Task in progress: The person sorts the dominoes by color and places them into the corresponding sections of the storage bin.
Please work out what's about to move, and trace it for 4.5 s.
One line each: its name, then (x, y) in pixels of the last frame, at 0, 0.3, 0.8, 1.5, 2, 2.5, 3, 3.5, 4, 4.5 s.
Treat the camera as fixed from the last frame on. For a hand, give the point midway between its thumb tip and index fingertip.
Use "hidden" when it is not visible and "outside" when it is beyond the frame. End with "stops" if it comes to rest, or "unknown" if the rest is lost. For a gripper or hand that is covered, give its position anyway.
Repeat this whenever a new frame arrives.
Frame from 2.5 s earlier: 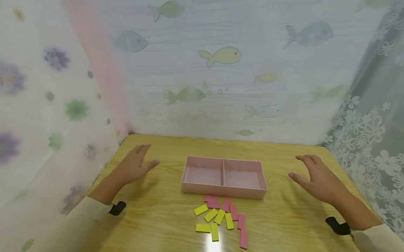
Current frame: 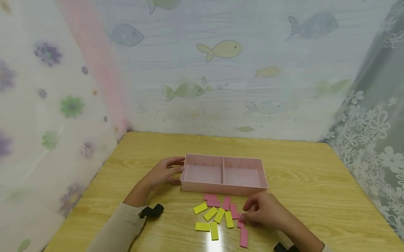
pink domino: (241, 220) (242, 220) (246, 213) (244, 213) (243, 213) (243, 208) (239, 198) (237, 182) (228, 175) (220, 166)
right hand: (240, 214) (239, 216) (243, 208) (240, 212) (240, 211) (240, 206) (236, 195) (235, 180) (226, 173) (218, 164)

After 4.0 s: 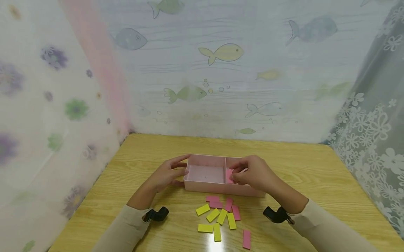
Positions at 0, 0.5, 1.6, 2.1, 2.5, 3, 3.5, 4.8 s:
pink domino: (230, 176) (223, 167) (202, 161) (202, 174) (203, 174) (200, 175) (195, 175) (190, 174)
right hand: (229, 174) (220, 165) (200, 160) (198, 162) (199, 167) (194, 164) (191, 163) (190, 159)

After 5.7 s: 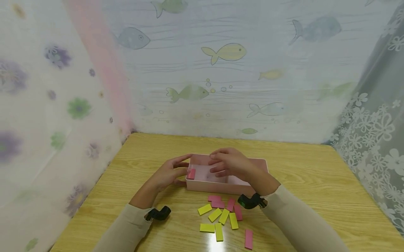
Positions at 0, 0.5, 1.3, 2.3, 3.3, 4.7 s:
right hand: (209, 156) (221, 165) (244, 181) (245, 198) (237, 207) (237, 211)

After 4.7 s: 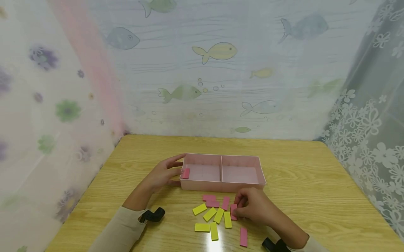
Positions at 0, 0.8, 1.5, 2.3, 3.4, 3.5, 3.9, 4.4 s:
pink domino: (234, 212) (234, 208) (231, 197) (226, 176) (212, 165) (212, 165) (208, 164) (205, 162)
right hand: (232, 210) (232, 205) (231, 193) (226, 174) (211, 162) (210, 162) (207, 161) (203, 159)

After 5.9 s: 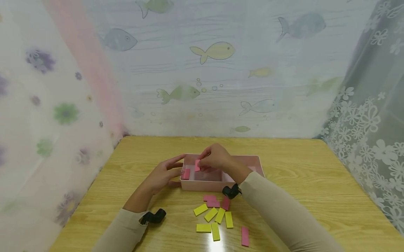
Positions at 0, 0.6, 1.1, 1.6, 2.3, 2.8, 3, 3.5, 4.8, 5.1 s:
pink domino: (198, 165) (195, 167) (195, 168) (195, 169) (195, 176) (193, 175) stops
right hand: (195, 163) (193, 165) (193, 166) (193, 166) (192, 167) (189, 164) (188, 165) (186, 166) (192, 160) (196, 159)

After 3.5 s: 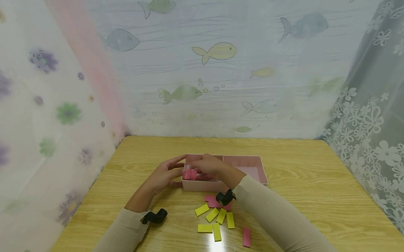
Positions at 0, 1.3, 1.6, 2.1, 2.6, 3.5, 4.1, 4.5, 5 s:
pink domino: (247, 237) (247, 237) (247, 237) (247, 237) (247, 237) (247, 237) (246, 232) (243, 225) (246, 218)
right hand: (187, 166) (193, 160) (197, 160) (208, 167) (223, 185) (243, 217) (243, 217) (241, 214) (242, 211)

